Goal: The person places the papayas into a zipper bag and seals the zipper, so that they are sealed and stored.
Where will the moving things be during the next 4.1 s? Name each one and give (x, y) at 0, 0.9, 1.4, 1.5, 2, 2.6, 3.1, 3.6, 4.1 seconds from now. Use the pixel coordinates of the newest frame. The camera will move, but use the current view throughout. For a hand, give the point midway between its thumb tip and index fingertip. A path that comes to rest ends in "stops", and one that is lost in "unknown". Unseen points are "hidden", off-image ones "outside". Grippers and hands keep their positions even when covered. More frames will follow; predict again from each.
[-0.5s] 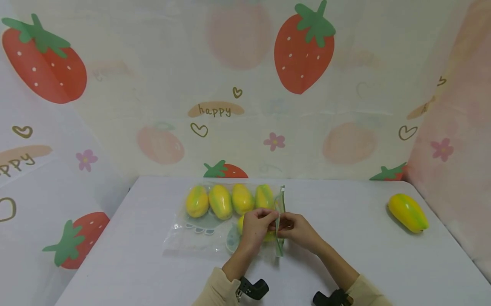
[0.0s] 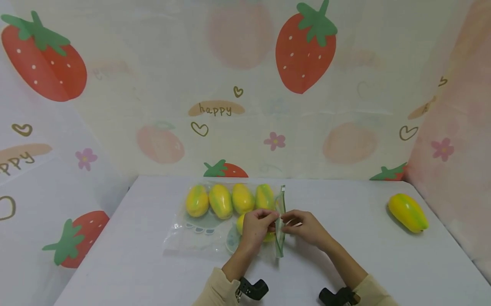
right hand: (276, 218) (313, 202) (339, 193) (343, 193) (358, 189) (372, 189) (385, 193) (394, 201) (393, 204)

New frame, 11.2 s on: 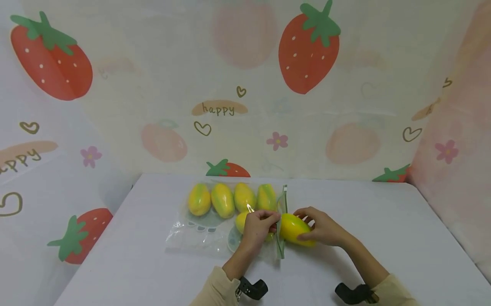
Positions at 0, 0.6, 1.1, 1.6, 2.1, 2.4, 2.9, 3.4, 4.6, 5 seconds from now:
yellow-green papaya: (296, 230) (285, 233) (283, 231) (281, 230) (268, 229) (256, 227) stops
left hand: (275, 210) (276, 210) (275, 211) (275, 210) (273, 208) (273, 207) (274, 209) (274, 209) (276, 214) (280, 220)
right hand: (289, 221) (276, 222) (281, 222) (283, 223) (276, 222) (270, 224) (276, 218) (282, 210) (281, 192) (280, 191)

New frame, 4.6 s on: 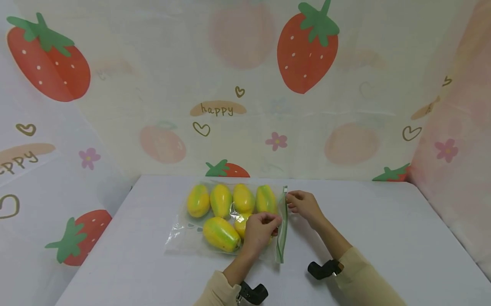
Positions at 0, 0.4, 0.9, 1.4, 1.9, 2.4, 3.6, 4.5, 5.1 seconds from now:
left hand: (276, 214) (280, 221) (283, 239) (283, 232) (274, 188) (272, 172) (279, 181) stops

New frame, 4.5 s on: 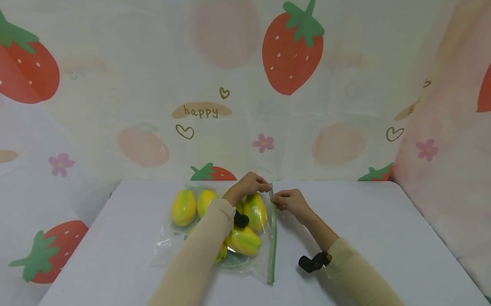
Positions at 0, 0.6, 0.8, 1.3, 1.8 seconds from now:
left hand: (266, 185) (265, 182) (265, 182) (262, 179) (258, 176)
right hand: (267, 196) (267, 197) (267, 204) (266, 229) (269, 265)

